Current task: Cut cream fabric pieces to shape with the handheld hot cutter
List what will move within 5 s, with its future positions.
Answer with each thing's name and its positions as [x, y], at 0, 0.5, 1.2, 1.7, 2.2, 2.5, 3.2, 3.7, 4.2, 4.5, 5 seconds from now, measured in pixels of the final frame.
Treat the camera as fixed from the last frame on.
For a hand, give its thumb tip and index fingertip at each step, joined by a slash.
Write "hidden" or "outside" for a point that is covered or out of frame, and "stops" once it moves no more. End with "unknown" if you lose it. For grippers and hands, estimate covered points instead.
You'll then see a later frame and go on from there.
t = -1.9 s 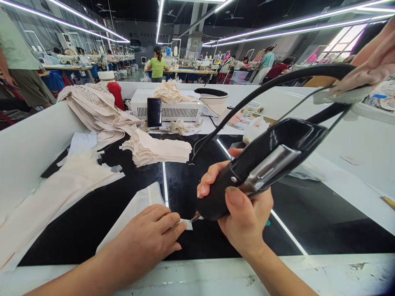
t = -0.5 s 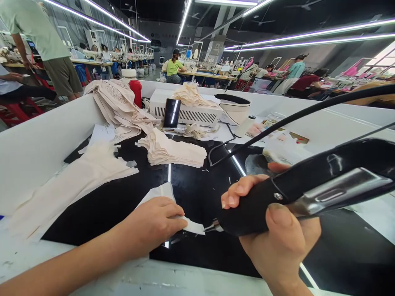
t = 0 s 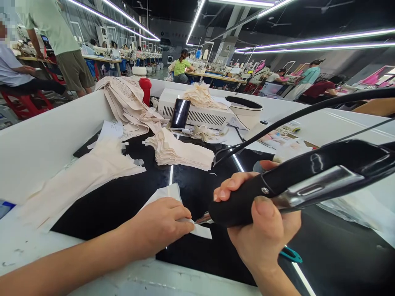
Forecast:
black handheld hot cutter: [299, 186] [319, 194] [312, 196] [330, 203] [302, 178] [277, 178] [246, 167] [251, 167] [246, 171] [243, 174] [246, 180]
cream fabric piece: [168, 200] [168, 199] [166, 198] [167, 197] [168, 231] [172, 235] [163, 232] [163, 235] [161, 233] [160, 235] [160, 237]
left hand: [187, 225]/[192, 228] [185, 223]/[189, 230] [185, 224]/[191, 228] [185, 225]/[190, 229] [170, 211]/[172, 219] [172, 210]/[172, 214] [172, 217]/[179, 204] [172, 220]/[181, 205] [170, 217]/[181, 205] [169, 217]/[181, 205] [170, 212]/[181, 199]
right hand: [251, 189]/[262, 164] [273, 193]/[280, 170] [263, 204]/[269, 173] [273, 202]/[284, 177] [266, 172]/[274, 168] [244, 173]/[253, 172] [220, 167]/[231, 165] [222, 166]/[231, 163] [218, 170]/[229, 168] [215, 175]/[227, 174] [214, 184]/[227, 181]

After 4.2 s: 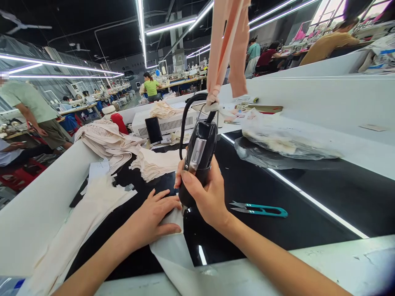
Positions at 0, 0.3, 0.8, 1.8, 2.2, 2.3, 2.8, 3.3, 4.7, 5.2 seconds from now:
black handheld hot cutter: [197, 161] [194, 164] [196, 169] [205, 171] [224, 176] [227, 177] [190, 150] [184, 152] [192, 160] [199, 165]
cream fabric piece: [172, 249] [171, 252] [171, 253] [163, 239] [164, 240] [165, 240] [166, 243] [165, 241] [167, 247] [168, 247]
left hand: [176, 229]/[181, 212] [175, 229]/[181, 212] [173, 224]/[178, 206] [161, 210]/[173, 207] [163, 214]/[173, 208] [162, 215]/[173, 210] [162, 215]/[175, 212] [165, 215]/[175, 212] [164, 225]/[178, 227] [161, 228]/[178, 228]
right hand: [178, 170]/[187, 164] [175, 174]/[186, 169] [175, 182]/[186, 175] [182, 184]/[188, 176] [199, 196]/[199, 172] [201, 197]/[201, 171] [170, 161]/[179, 148] [165, 163]/[174, 151] [169, 172]/[180, 165] [173, 176]/[183, 166]

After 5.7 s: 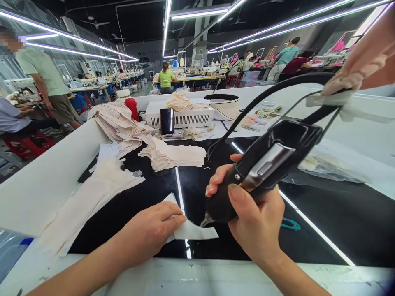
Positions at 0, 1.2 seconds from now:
black handheld hot cutter: [262, 170] [238, 170]
cream fabric piece: [178, 230] [175, 220]
left hand: [168, 222]/[186, 222] [173, 231]/[191, 230]
right hand: [227, 181]/[231, 163] [202, 177]/[213, 171]

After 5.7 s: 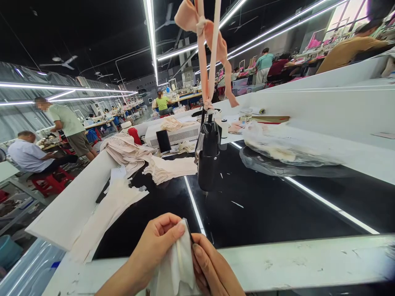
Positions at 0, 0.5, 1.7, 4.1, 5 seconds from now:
cream fabric piece: [177, 263] [176, 266] [165, 267] [167, 228] [161, 171]
teal thread snips: [189, 233] [189, 235] [187, 246] [249, 189] [249, 189]
left hand: [191, 222]/[184, 233] [191, 226]/[185, 236] [186, 239]/[183, 247] [163, 204]/[170, 217] [160, 165]/[159, 167]
right hand: [193, 240]/[183, 254] [193, 241]/[184, 255] [195, 248]/[189, 269] [183, 216]/[178, 225] [185, 193]/[178, 185]

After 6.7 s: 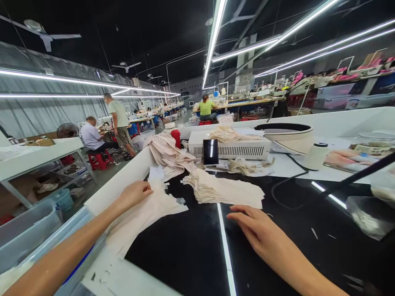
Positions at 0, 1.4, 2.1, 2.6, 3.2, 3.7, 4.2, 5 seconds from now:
black handheld hot cutter: outside outside outside outside outside outside outside [325, 241]
cream fabric piece: [143, 214] [171, 230] [200, 267] [217, 295] [204, 261] [195, 258] [197, 256] [191, 247]
left hand: [154, 192]/[152, 188] [178, 211]/[170, 208] [214, 234]/[207, 241] [232, 287]/[226, 257] [188, 239]/[195, 239] [215, 274]/[226, 268] [230, 288]/[237, 282] outside
right hand: [240, 219]/[226, 218] [197, 237]/[192, 231] outside [240, 259]/[236, 260] [239, 233]/[237, 237] [257, 265]/[234, 258] unknown

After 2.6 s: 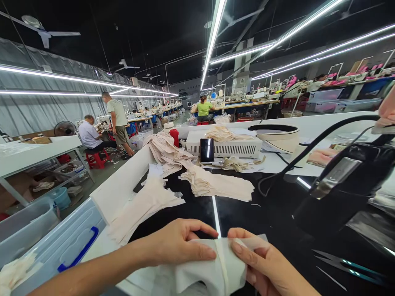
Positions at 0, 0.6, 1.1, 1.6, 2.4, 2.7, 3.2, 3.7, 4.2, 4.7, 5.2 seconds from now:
black handheld hot cutter: [343, 191] [343, 191] [343, 191] [343, 191] [301, 216] [288, 217] [287, 215] [287, 215] [286, 215] [286, 215] [289, 215]
cream fabric piece: [210, 270] [199, 247] [191, 243] [193, 242] [188, 235] stops
left hand: [222, 260]/[218, 240] [185, 228]/[192, 229] [208, 257]/[218, 252] [222, 267]/[228, 261] [231, 275]/[227, 285] [232, 275]/[232, 283] [233, 275]/[236, 281] [232, 266]/[235, 276] [227, 272]/[238, 280] stops
right hand: [230, 239]/[227, 243] [230, 222]/[229, 225] [245, 246]/[225, 241] unknown

